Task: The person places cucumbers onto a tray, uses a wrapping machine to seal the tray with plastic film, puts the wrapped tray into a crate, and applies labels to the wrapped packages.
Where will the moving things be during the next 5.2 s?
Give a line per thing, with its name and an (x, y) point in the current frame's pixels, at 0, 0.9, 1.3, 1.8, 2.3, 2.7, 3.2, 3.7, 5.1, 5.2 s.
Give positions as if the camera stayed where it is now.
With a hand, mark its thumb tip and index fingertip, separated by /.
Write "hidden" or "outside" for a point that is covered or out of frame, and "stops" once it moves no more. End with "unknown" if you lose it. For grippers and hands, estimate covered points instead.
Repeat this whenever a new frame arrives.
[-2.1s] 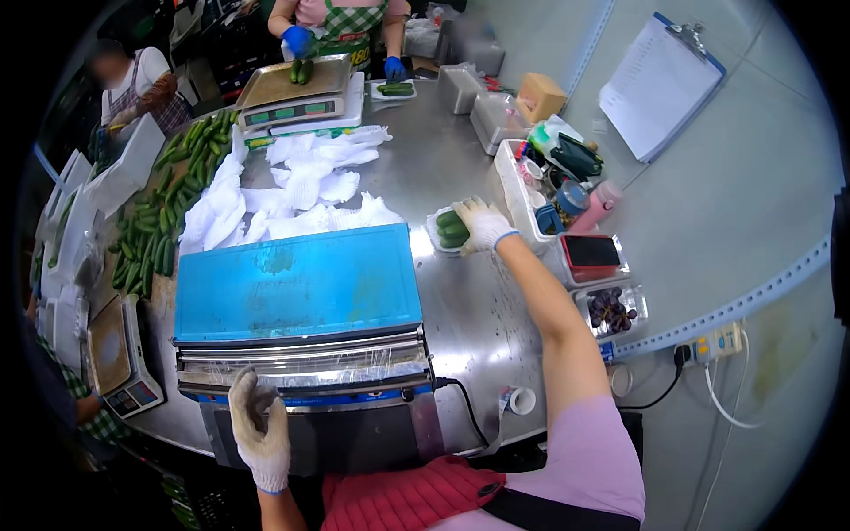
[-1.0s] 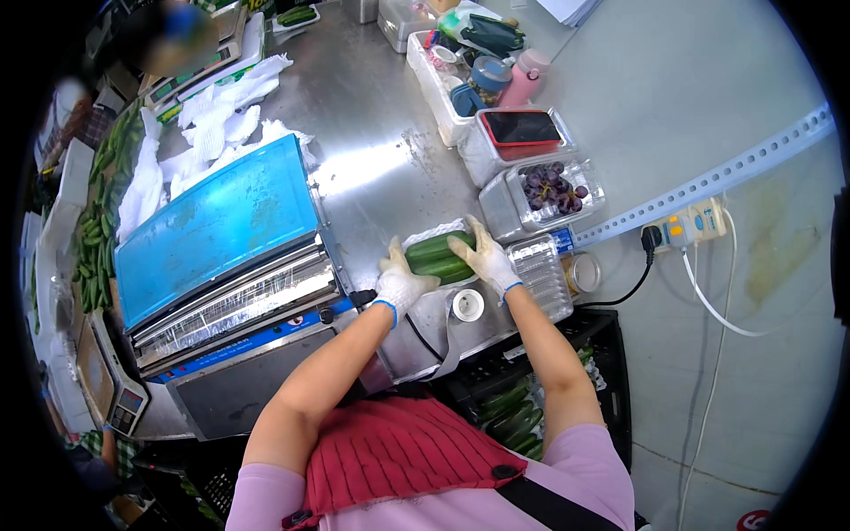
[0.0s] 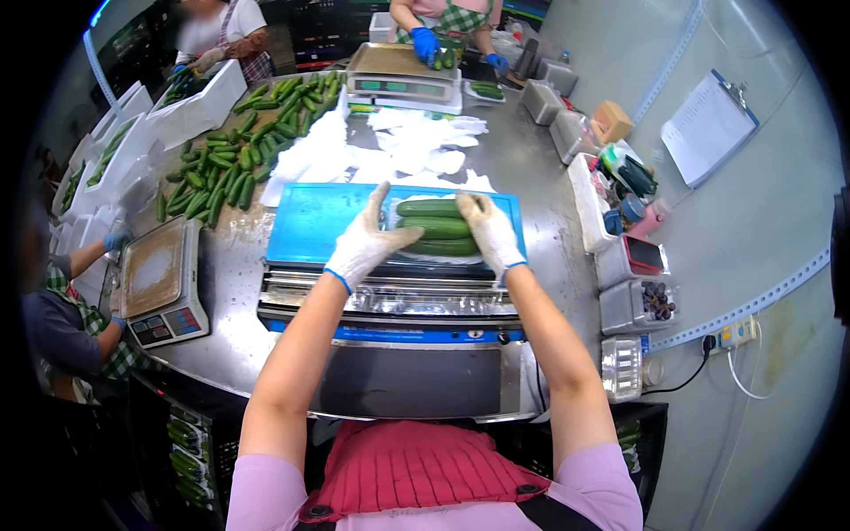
clear tray of three cucumbers: (436, 226) (402, 231) (402, 231) (402, 231) (402, 231) (400, 229) (400, 336) (396, 411) (237, 424) (208, 452)
clear plastic wrapping film: (392, 299) (392, 299) (407, 296) (419, 317) (406, 218) (403, 244) (407, 318) (395, 355) hidden hidden
left hand: (416, 233)/(381, 184) (380, 218)/(365, 192) (337, 292)/(316, 295) (268, 311)/(265, 338) (361, 193)/(361, 200) (384, 254)/(346, 214) (373, 370)/(340, 316) (343, 376)/(365, 383) (226, 461)/(232, 415) (198, 480)/(209, 438)
right hand: (459, 194)/(469, 198) (451, 212)/(459, 200) (486, 296)/(517, 259) (552, 333)/(537, 322) (452, 195)/(459, 203) (422, 245)/(458, 234) (437, 358)/(463, 341) (458, 374)/(443, 387) (285, 437)/(267, 388) (254, 481)/(227, 423)

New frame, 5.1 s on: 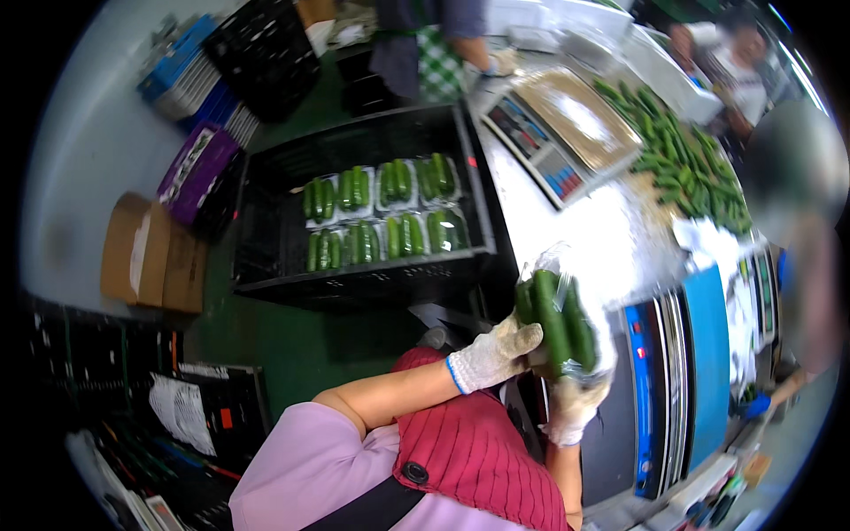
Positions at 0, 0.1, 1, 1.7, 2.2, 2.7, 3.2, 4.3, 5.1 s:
clear tray of three cucumbers: (560, 319) (500, 282) (290, 196) (295, 208) (288, 209) stops
left hand: (527, 327)/(554, 301) (453, 276)/(505, 270) (303, 196)/(270, 193) (290, 203)/(284, 204) (328, 204)/(313, 195) (329, 197)/(324, 182) (537, 189)/(546, 161) (618, 470)/(628, 468) (563, 434)/(567, 428)
right hand: (554, 369)/(602, 337) (484, 349)/(545, 298) (420, 257)/(425, 245) (424, 257)/(426, 244) (415, 253)/(419, 242) (419, 249)/(424, 235) (577, 413)/(582, 402) outside (591, 525)/(611, 521)

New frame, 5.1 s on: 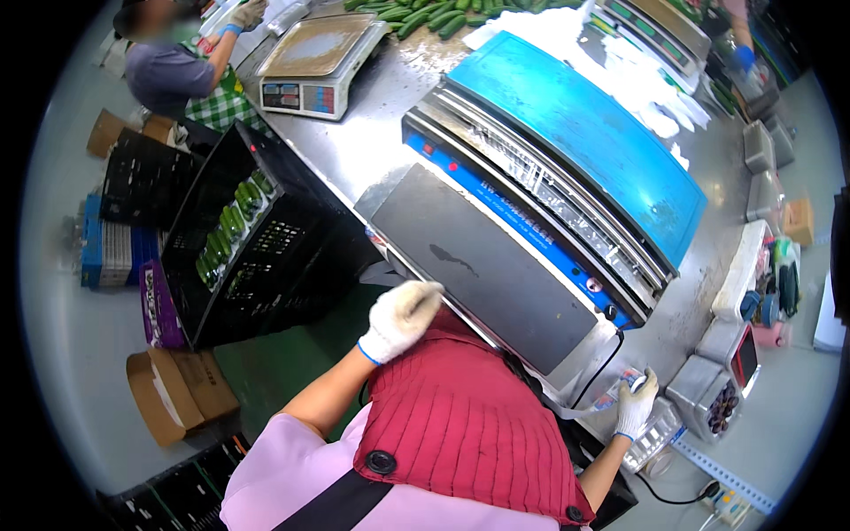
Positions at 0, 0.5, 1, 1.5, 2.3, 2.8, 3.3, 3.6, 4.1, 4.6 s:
curved green cucumber: hidden hidden hidden hidden (459, 26) outside (315, 57) stops
pair of dark green cucumbers: hidden hidden hidden hidden hidden hidden outside outside (375, 11) outside
left hand: (434, 298)/(437, 290) (357, 237)/(361, 234) (303, 159)/(308, 158) (254, 107)/(258, 108) (259, 103)/(273, 106) (278, 122)/(288, 124) (283, 123)/(291, 130) (272, 96)/(276, 103) (265, 96)/(265, 94) (268, 96)/(266, 95)
right hand: (627, 386)/(649, 370) (663, 367)/(681, 359) (672, 266)/(693, 238) (449, 44)/(457, 25) (444, 33)/(471, 17) (397, 9)/outside (320, 65)/(314, 43) (370, 13)/(377, 7) (390, 20)/(393, 8) (357, 6)/outside

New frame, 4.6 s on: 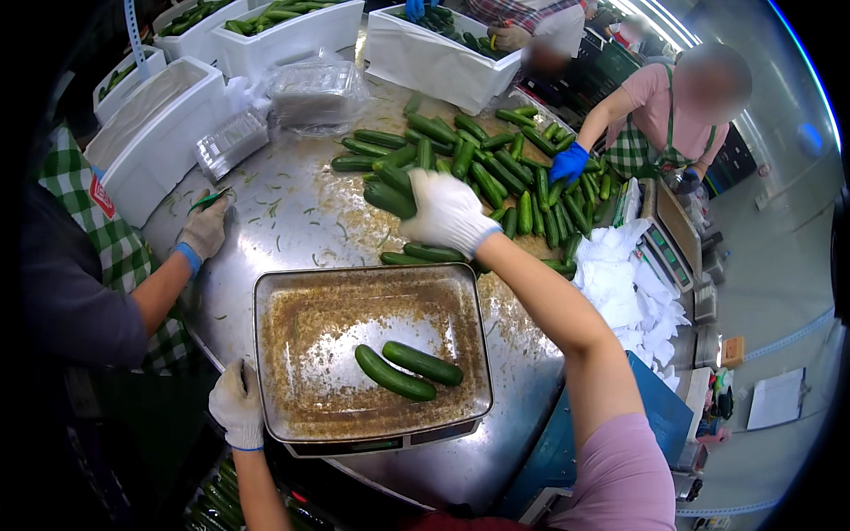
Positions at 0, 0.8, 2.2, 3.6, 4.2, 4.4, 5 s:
dark green cucumber: (422, 362) (422, 362) (422, 362) (422, 362) (422, 362) (422, 362) (476, 374)
pair of dark green cucumbers: (393, 192) (416, 321) stops
bright green cucumber: hidden (390, 176) (395, 400) (577, 362) (450, 361) (412, 359) (432, 342)
left hand: (245, 368)/(239, 362) (246, 372)/(241, 365) (298, 460)/(292, 450) (322, 464)/(316, 458) stops
right hand: (411, 221)/(418, 192) (390, 172)/(387, 168) (482, 392)/(484, 378) (590, 329)/(563, 320) (439, 384)/(452, 329) (413, 352)/(421, 314) (494, 376)/(487, 362)

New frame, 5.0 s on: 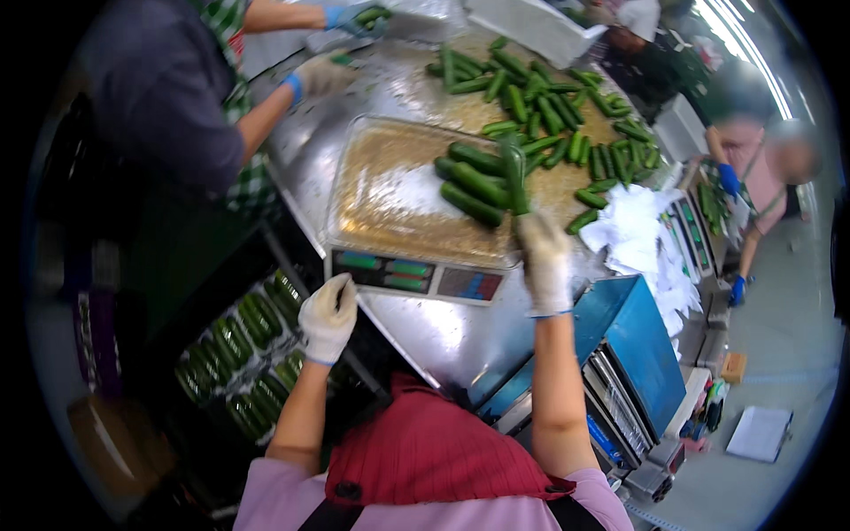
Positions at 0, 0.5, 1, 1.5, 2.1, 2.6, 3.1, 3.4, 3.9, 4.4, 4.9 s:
dark green cucumber: (514, 175) (538, 236) (529, 234) (529, 234) (529, 234) (529, 234) (529, 234) (529, 234) (529, 234) (529, 234) hidden
green cucumber: hidden hidden (592, 200) (598, 180) (482, 167) (492, 171) stops
green cucumber: hidden hidden hidden hidden hidden hidden hidden hidden (544, 143) (525, 138) (554, 132)
left hand: (349, 285)/(345, 278) (342, 286)/(340, 278) (330, 292)/(330, 285) (330, 295)/(329, 287) (343, 286)/(340, 280) (346, 285)/(342, 278) (344, 286)/(341, 280) (338, 287)/(336, 281) (335, 291)/(332, 285) (339, 294)/(336, 287) (337, 298)/(334, 290)
right hand: (524, 220)/(520, 217) (535, 247)/(534, 260) (567, 207)/(576, 205) (590, 184)/(591, 183) (512, 179)/(521, 168) (590, 216)/(591, 209) (584, 236)/(585, 231) (577, 230)/(580, 226) (562, 197)/(563, 199) (526, 136)/(540, 135) (577, 150)/(560, 147)

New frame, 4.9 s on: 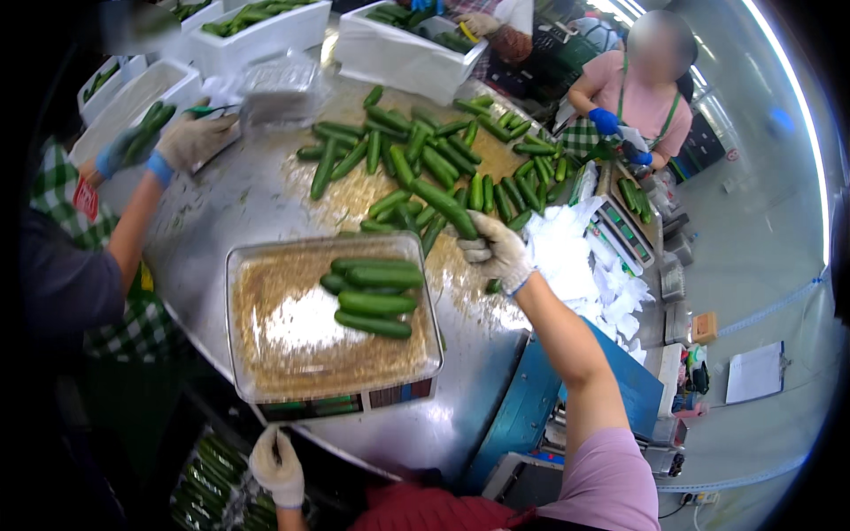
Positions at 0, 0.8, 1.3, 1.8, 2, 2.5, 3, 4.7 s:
bright green cucumber: (377, 303) (377, 303) (377, 303) (500, 270) (492, 298) (469, 324) (470, 327) (422, 423)
green cucumber: (444, 207) (376, 415) (371, 351) stops
left hand: (279, 436)/(273, 430) (321, 433)/(315, 427) (322, 451)/(317, 448) (320, 451)/(315, 445) (321, 452)/(317, 449) (321, 451)/(315, 449) (320, 449)/(315, 446) (355, 440)/(374, 432)
right hand: (476, 214)/(456, 214) (409, 419)/(395, 391) (401, 331)/(412, 304) (514, 293)/(492, 283) (508, 306)/(490, 304) (480, 324)/(474, 330) (471, 330)/(468, 336) (445, 429)/(424, 418)

